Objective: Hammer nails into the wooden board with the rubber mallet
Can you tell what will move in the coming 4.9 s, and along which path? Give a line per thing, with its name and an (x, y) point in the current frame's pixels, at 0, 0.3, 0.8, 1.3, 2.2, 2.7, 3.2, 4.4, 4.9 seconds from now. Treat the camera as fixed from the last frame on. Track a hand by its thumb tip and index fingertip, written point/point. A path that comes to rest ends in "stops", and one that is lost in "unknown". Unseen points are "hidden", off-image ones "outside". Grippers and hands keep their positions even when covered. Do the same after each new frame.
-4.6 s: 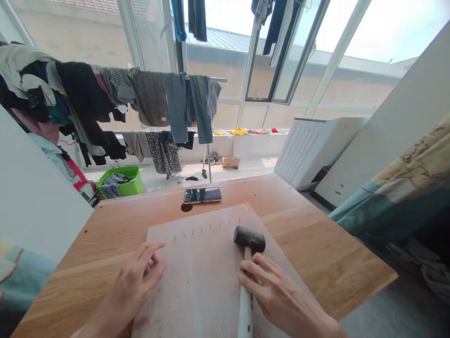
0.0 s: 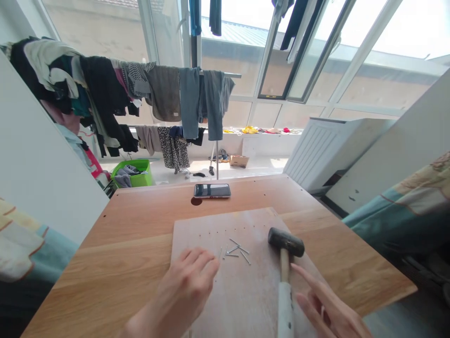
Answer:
black rubber mallet: (285, 260) (290, 260) (306, 253) (306, 256) (295, 239) (292, 240) (304, 246) (301, 251) (290, 243)
steel nail: hidden hidden (258, 221) (268, 221) stops
left hand: (201, 276)/(212, 275) (228, 242)/(236, 249) (254, 225)/(262, 224) (264, 223)/(272, 224) (266, 224)/(272, 214) (266, 224)/(272, 213) (253, 245)/(254, 239) (256, 221)/(259, 222) (256, 223)/(261, 216)
right hand: (302, 294)/(291, 267) (288, 291)/(279, 274) (312, 272)/(305, 250) (308, 273)/(306, 249) (294, 247)/(290, 230) (292, 248)/(288, 231) (301, 255)/(299, 237) (300, 260)/(297, 244) (291, 254)/(286, 235)

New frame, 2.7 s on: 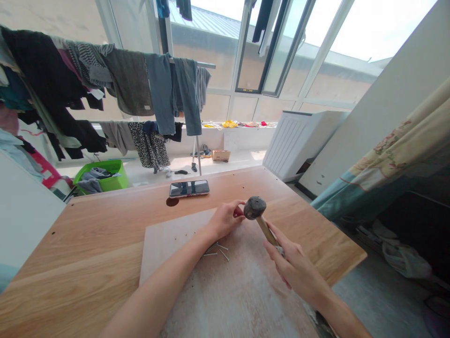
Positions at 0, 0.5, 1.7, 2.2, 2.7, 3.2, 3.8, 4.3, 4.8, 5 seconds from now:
black rubber mallet: (266, 231) (277, 235) (275, 240) (264, 235) (257, 234) (267, 254) (267, 255) (263, 244) (247, 236) (248, 239)
left hand: (243, 219)/(248, 207) (230, 242)/(231, 235) (233, 217)/(235, 218) (232, 219)/(237, 211) (232, 220)/(236, 209) (230, 262)/(230, 264) (222, 221)/(226, 220) (223, 222)/(227, 218) (224, 223)/(227, 212) (220, 230)/(223, 221)
right hand: (266, 240)/(263, 223) (274, 245)/(273, 227) (273, 250)/(272, 233) (264, 246)/(261, 227) (256, 243)/(252, 226) (269, 270)/(264, 247) (271, 270)/(265, 250) (264, 256)/(259, 237) (246, 247)/(243, 229) (249, 250)/(248, 232)

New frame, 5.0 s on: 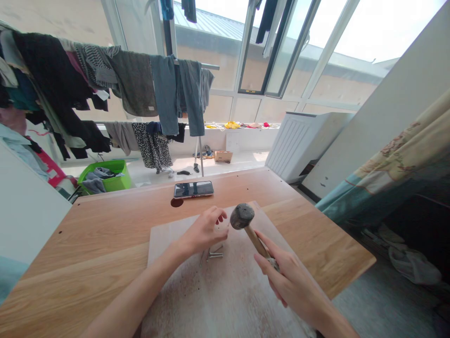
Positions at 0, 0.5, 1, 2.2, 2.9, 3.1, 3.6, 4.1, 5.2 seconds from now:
black rubber mallet: (255, 240) (261, 259) (261, 259) (244, 244) (254, 258) (256, 257) (256, 257) (255, 257) (230, 242)
steel nail: hidden hidden (217, 253) (217, 253) (217, 231) (210, 222) (209, 229) stops
left hand: (226, 231)/(229, 222) (219, 239)/(226, 241) (216, 225)/(221, 227) (217, 234)/(217, 226) (217, 237)/(221, 235) (213, 221)/(214, 220) (203, 230)/(205, 239) (210, 230)/(217, 225) (207, 230)/(211, 226)
right hand: (257, 252)/(254, 234) (265, 279)/(262, 254) (266, 279)/(261, 254) (245, 258)/(241, 238) (259, 274)/(254, 252) (259, 272)/(256, 252) (259, 272)/(255, 252) (258, 272)/(254, 251) (231, 254)/(228, 233)

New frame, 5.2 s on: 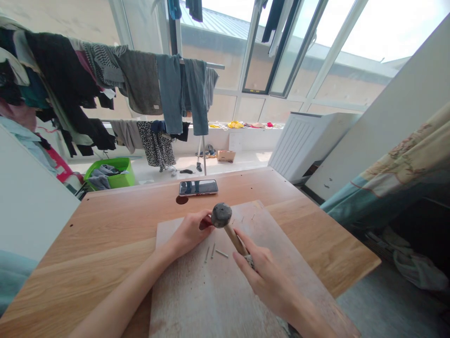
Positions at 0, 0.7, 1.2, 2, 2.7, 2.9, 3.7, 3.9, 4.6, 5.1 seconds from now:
black rubber mallet: (235, 239) (249, 249) (255, 258) (255, 257) (231, 242) (225, 243) (253, 249) (252, 249) (236, 248) (217, 245)
steel nail: (207, 254) (207, 254) (207, 253) (206, 228) stops
steel nail: (213, 252) (213, 252) (213, 252) (213, 252) (213, 252) (213, 252) hidden hidden (196, 231) (194, 231)
left hand: (212, 227)/(216, 223) (205, 237)/(210, 235) (198, 259)/(200, 264) (205, 227)/(204, 229) (203, 229)/(207, 222) (202, 230)/(206, 222) (218, 260)/(223, 257) (210, 251)/(216, 253) (192, 233)/(196, 232) (190, 232)/(195, 229)
right hand: (236, 251)/(232, 230) (252, 264)/(245, 242) (260, 276)/(255, 252) (263, 273)/(256, 251) (231, 254)/(226, 233) (228, 257)/(221, 234) (254, 263)/(249, 242) (253, 263)/(248, 243) (237, 262)/(233, 240) (219, 260)/(212, 237)

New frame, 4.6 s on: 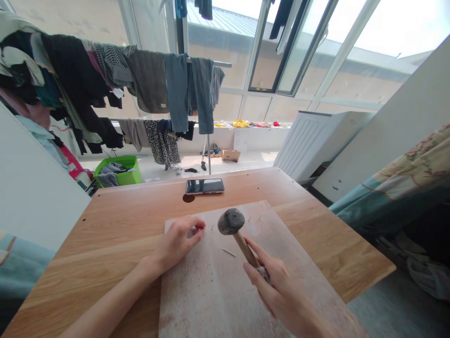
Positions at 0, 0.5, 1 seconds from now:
black rubber mallet: (244, 247) (224, 243) (244, 242)
left hand: (200, 230)/(203, 230) (197, 230)/(202, 227) (207, 235)/(211, 231)
right hand: (245, 261)/(240, 239) (227, 259)/(219, 235) (244, 257)/(239, 235)

